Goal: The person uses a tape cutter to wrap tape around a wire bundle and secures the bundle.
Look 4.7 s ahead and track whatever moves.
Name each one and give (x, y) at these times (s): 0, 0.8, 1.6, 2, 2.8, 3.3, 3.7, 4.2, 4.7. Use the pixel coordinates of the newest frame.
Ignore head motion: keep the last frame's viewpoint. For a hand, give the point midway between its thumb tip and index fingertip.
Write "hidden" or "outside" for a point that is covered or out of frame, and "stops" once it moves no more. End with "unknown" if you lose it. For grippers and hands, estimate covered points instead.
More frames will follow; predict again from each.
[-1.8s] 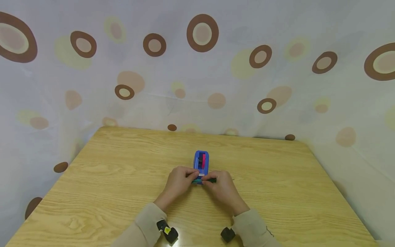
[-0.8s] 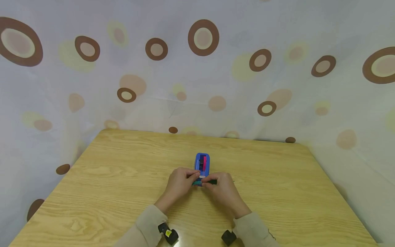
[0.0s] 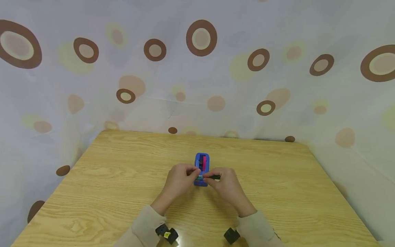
green wire bundle: (201, 177) (205, 173) (207, 173) (207, 171) (206, 170) (207, 171) (207, 170) (205, 169) (204, 167)

